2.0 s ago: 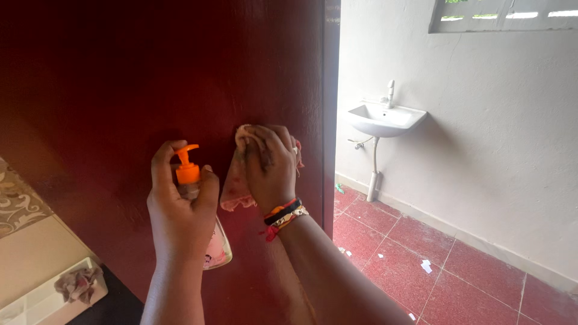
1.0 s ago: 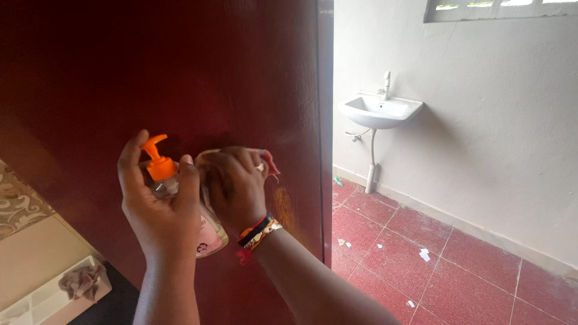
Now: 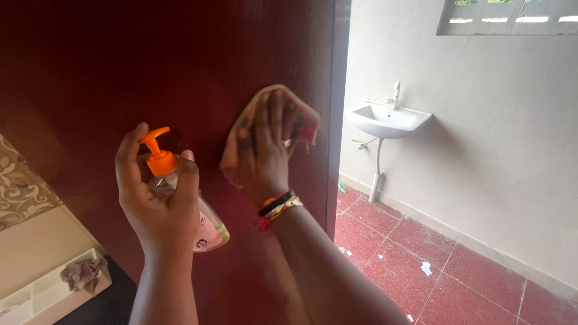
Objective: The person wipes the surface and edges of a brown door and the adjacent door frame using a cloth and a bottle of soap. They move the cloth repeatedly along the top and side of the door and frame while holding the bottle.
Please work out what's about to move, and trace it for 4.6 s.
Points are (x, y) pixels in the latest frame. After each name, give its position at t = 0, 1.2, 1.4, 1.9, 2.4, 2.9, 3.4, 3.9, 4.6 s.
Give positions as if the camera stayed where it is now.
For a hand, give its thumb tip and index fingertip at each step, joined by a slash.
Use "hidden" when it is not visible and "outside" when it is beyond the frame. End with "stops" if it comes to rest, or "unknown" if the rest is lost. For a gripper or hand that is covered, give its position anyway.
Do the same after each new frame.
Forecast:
clear soap bottle with orange pump: (183, 197) (194, 204) (194, 204) (191, 208) (182, 207) (182, 207) (172, 209) (191, 201) (220, 187)
pink cleaning cloth: (268, 129) (257, 152) (278, 126) (264, 123) (261, 130) (270, 132) (277, 139) (261, 151) (278, 122)
left hand: (186, 157)/(146, 127) (202, 168)/(174, 136) (204, 166)/(173, 136) (202, 173)/(173, 141) (192, 169)/(159, 137) (194, 166)/(162, 136) (183, 169)/(152, 139) (200, 163)/(170, 131) (225, 146)/(194, 119)
right hand: (245, 130)/(265, 94) (243, 162)/(250, 125) (271, 131)/(270, 95) (257, 129)/(253, 94) (240, 139)/(257, 95) (255, 139)/(268, 99) (264, 142)/(283, 105) (276, 134)/(284, 124) (286, 124)/(279, 110)

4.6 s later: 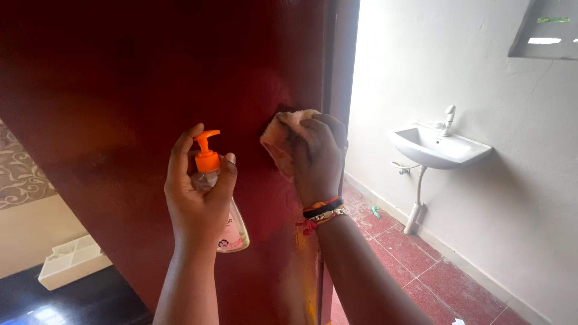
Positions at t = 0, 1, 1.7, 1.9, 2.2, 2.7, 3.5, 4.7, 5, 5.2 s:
clear soap bottle with orange pump: (218, 196) (241, 203) (251, 196) (250, 193) (250, 191) (247, 208) (240, 212) (228, 218) (217, 216) (205, 214)
pink cleaning cloth: (292, 139) (284, 141) (287, 166) (285, 156) (285, 171) (299, 194) (305, 195) (287, 238) (286, 193) (262, 222)
left hand: (230, 157)/(204, 127) (255, 169)/(233, 140) (268, 165)/(246, 136) (268, 164)/(247, 135) (268, 163)/(246, 133) (266, 181)/(248, 150) (264, 185)/(249, 152) (250, 191)/(233, 157) (239, 189)/(222, 154) (228, 186)/(210, 151)
right hand: (300, 142)/(294, 127) (294, 145)/(286, 129) (294, 171)/(290, 155) (293, 165)/(292, 150) (294, 177)/(295, 159) (309, 192)/(311, 178) (312, 188)/(314, 182) (294, 219)/(296, 214) (285, 186)/(287, 178) (253, 221)/(253, 208)

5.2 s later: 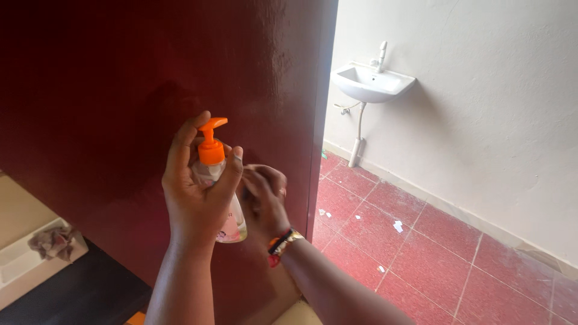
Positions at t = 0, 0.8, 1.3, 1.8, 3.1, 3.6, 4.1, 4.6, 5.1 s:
clear soap bottle with orange pump: (219, 187) (202, 184) (197, 190) (188, 199) (136, 205) (67, 231) (17, 253) outside outside
pink cleaning cloth: (264, 183) (284, 138) (292, 161) (268, 170) (229, 164) (192, 158) (155, 170) (120, 194) (111, 226)
left hand: (236, 153)/(209, 117) (218, 145)/(186, 108) (207, 150)/(173, 118) (197, 158)/(158, 123) (151, 165)/(104, 127) (84, 183)/(24, 144) (37, 202)/outside outside outside
right hand: (254, 184)/(252, 172) (292, 130)/(292, 109) (269, 171)/(299, 134) (244, 176)/(274, 141) (213, 176)/(216, 141) (156, 172)/(195, 132) (123, 183)/(141, 142) (108, 190)/(103, 167) (100, 224)/(95, 213)

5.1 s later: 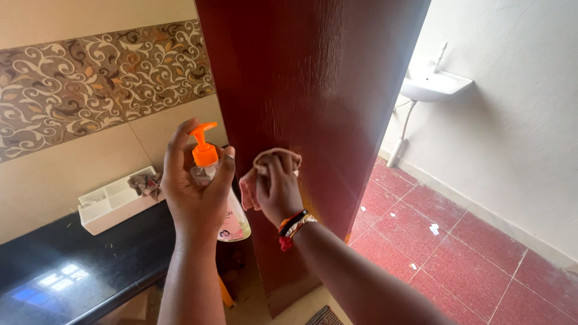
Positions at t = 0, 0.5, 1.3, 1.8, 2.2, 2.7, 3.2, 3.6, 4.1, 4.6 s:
clear soap bottle with orange pump: (219, 188) (228, 189) (269, 201) (275, 179) (255, 161) (252, 165) (267, 165) (272, 166) (279, 179) (287, 189)
pink cleaning cloth: (267, 173) (271, 179) (283, 178) (286, 180) (282, 180) (284, 187) (294, 203) (299, 182) (301, 190) (321, 186)
left hand: (228, 152)/(194, 121) (236, 153)/(202, 121) (273, 162)/(240, 133) (283, 146)/(255, 113) (267, 129)/(243, 96) (267, 136)/(248, 106) (280, 137)/(262, 107) (285, 141)/(270, 111) (290, 153)/(274, 125) (298, 165)/(283, 136)
right hand: (259, 170)/(257, 161) (258, 190)/(253, 184) (273, 188)/(269, 183) (271, 195)/(266, 186) (266, 195)/(263, 186) (266, 201)/(263, 189) (275, 223)/(272, 212) (281, 197)/(282, 184) (282, 199)/(283, 189) (322, 185)/(321, 173)

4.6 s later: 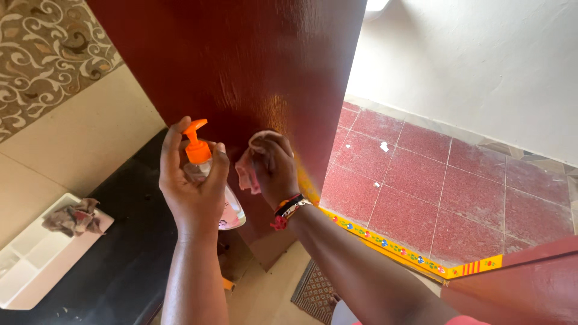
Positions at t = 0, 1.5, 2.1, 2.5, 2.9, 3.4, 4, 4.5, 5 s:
clear soap bottle with orange pump: (213, 181) (323, 100) (325, 100) (321, 101) (324, 101) (319, 104) (315, 108) (328, 82) (329, 89)
pink cleaning cloth: (257, 161) (333, 73) (327, 60) (328, 46) (315, 76) (341, 42) (323, 59) (332, 71) (331, 60)
left hand: (218, 149)/(188, 121) (320, 68)/(301, 33) (322, 69)/(305, 39) (316, 73)/(301, 42) (322, 70)/(306, 42) (320, 73)/(298, 42) (326, 73)/(298, 38) (335, 44)/(311, 1) (336, 51)/(306, 17)
right hand: (258, 158)/(254, 147) (312, 100)/(325, 61) (314, 89)/(315, 54) (313, 76)/(315, 39) (309, 106)/(297, 84) (326, 60)/(339, 20) (303, 97)/(308, 52) (315, 82)/(339, 38) (312, 79)/(319, 40)

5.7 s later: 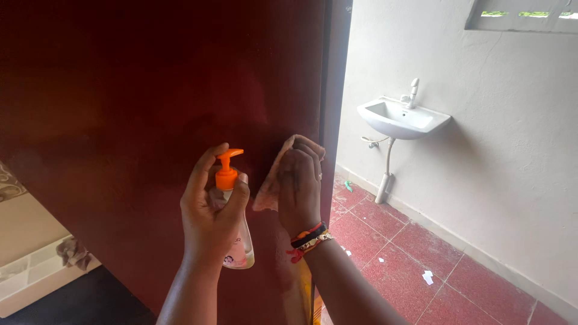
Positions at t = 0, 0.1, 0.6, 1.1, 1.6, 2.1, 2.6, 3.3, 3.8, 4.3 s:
clear soap bottle with orange pump: (232, 214) (231, 212) (223, 215) (224, 216) (227, 217) (230, 221) (237, 215) (231, 209) (216, 216) (170, 229)
pink cleaning cloth: (288, 170) (291, 176) (294, 177) (296, 168) (301, 164) (297, 164) (310, 150) (285, 176) (279, 181) (247, 182)
left hand: (243, 178)/(229, 148) (240, 177)/(226, 146) (236, 182)/(222, 151) (237, 185)/(224, 153) (241, 185)/(225, 154) (244, 187)/(230, 156) (249, 180)/(235, 150) (241, 175)/(224, 144) (222, 182)/(203, 152) (176, 195)/(149, 164)
right hand: (290, 169)/(287, 155) (294, 170)/(287, 156) (291, 160)/(295, 157) (291, 152)/(290, 141) (283, 164)/(282, 140) (290, 161)/(302, 132) (285, 148)/(297, 120) (272, 186)/(256, 160) (267, 200)/(244, 184) (226, 191)/(221, 180)

